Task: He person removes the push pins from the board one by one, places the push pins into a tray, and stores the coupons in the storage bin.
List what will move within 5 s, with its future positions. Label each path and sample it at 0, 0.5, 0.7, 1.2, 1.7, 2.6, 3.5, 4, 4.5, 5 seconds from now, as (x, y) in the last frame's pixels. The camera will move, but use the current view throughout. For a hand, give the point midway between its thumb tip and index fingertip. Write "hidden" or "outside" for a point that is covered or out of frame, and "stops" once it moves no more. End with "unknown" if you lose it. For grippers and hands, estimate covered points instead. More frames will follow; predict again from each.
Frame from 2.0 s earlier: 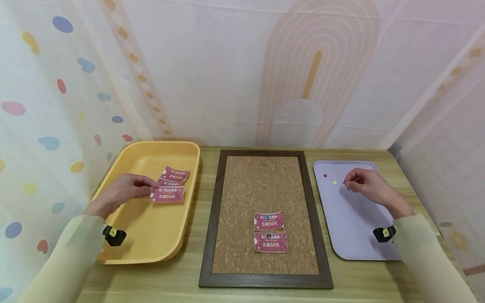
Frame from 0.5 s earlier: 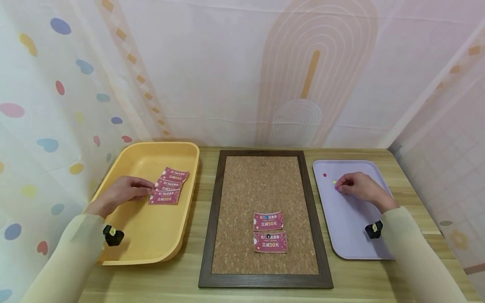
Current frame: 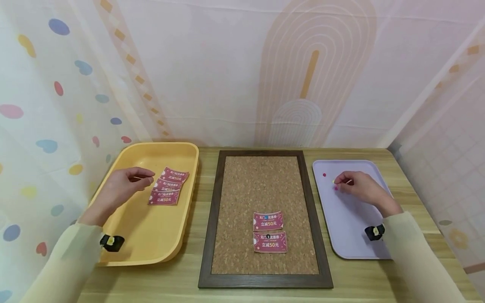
left hand: (145, 177) (161, 177) (169, 180) (186, 184) (206, 193) (234, 209) (244, 213) stops
right hand: (324, 186) (319, 184) (318, 185) (311, 186) (296, 193) (275, 201) (262, 208) (260, 210) (259, 213) (257, 215)

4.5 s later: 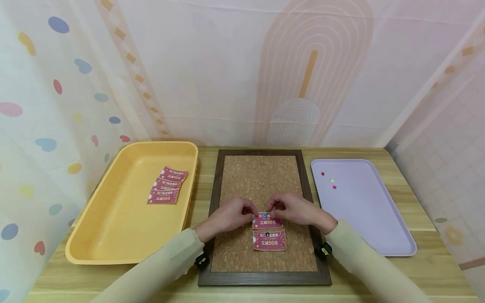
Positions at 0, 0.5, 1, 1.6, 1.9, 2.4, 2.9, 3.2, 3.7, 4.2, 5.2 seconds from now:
blue push pin: (265, 216) (265, 216) (265, 216) (266, 216) (265, 217) (265, 216) (265, 216) (265, 216) (266, 215) (268, 213) (276, 200)
left hand: (245, 216) (245, 214) (245, 215) (245, 215) (244, 214) (245, 215) (244, 215) (244, 215) (244, 215) (245, 215) (244, 206)
right hand: (258, 212) (256, 213) (257, 214) (255, 215) (255, 215) (255, 215) (256, 215) (256, 216) (259, 217) (259, 213) (267, 199)

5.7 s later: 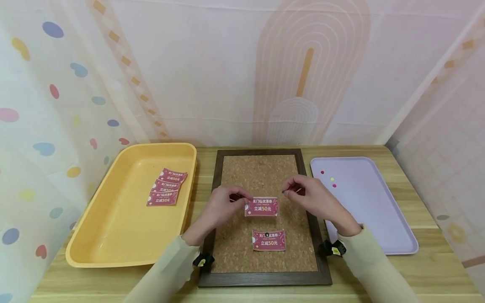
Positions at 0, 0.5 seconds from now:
pink coupon: (261, 206) (248, 196)
blue push pin: (283, 191) (295, 185)
left hand: (238, 199) (225, 187)
right hand: (273, 191) (285, 185)

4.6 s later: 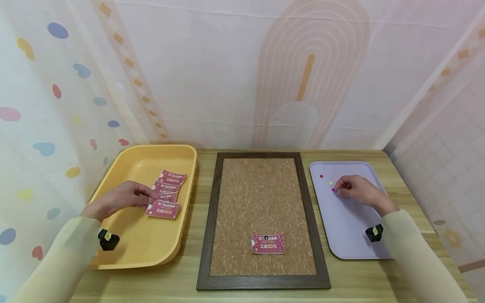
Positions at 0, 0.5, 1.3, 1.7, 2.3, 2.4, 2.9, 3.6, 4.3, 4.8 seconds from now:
left hand: (146, 200) (143, 203) (139, 198) (141, 188) (153, 184) (156, 185) (178, 192) (213, 208) (239, 221) (242, 228)
right hand: (325, 191) (323, 192) (323, 190) (323, 188) (319, 185) (318, 185) (309, 189) (287, 203) (267, 218) (261, 225)

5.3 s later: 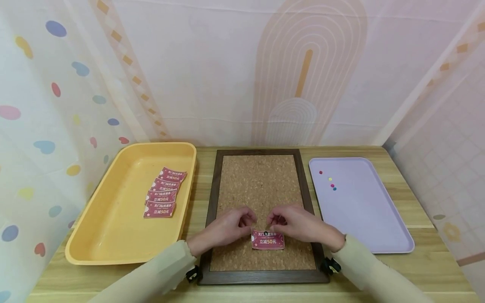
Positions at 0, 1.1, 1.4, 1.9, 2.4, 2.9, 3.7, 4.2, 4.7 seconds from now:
pink coupon: (268, 240) (268, 241) (267, 241) (268, 240) (268, 241) (268, 240) (267, 240) (261, 232) (256, 221)
black push pin: (265, 234) (265, 233) (265, 233) (266, 234) (266, 233) (266, 233) (273, 219) (280, 208) (288, 202)
left hand: (243, 225) (242, 235) (242, 235) (243, 235) (243, 235) (243, 235) (245, 234) (240, 222) (234, 211)
right hand: (258, 226) (256, 231) (256, 232) (257, 233) (256, 233) (257, 234) (264, 219) (270, 208) (278, 203)

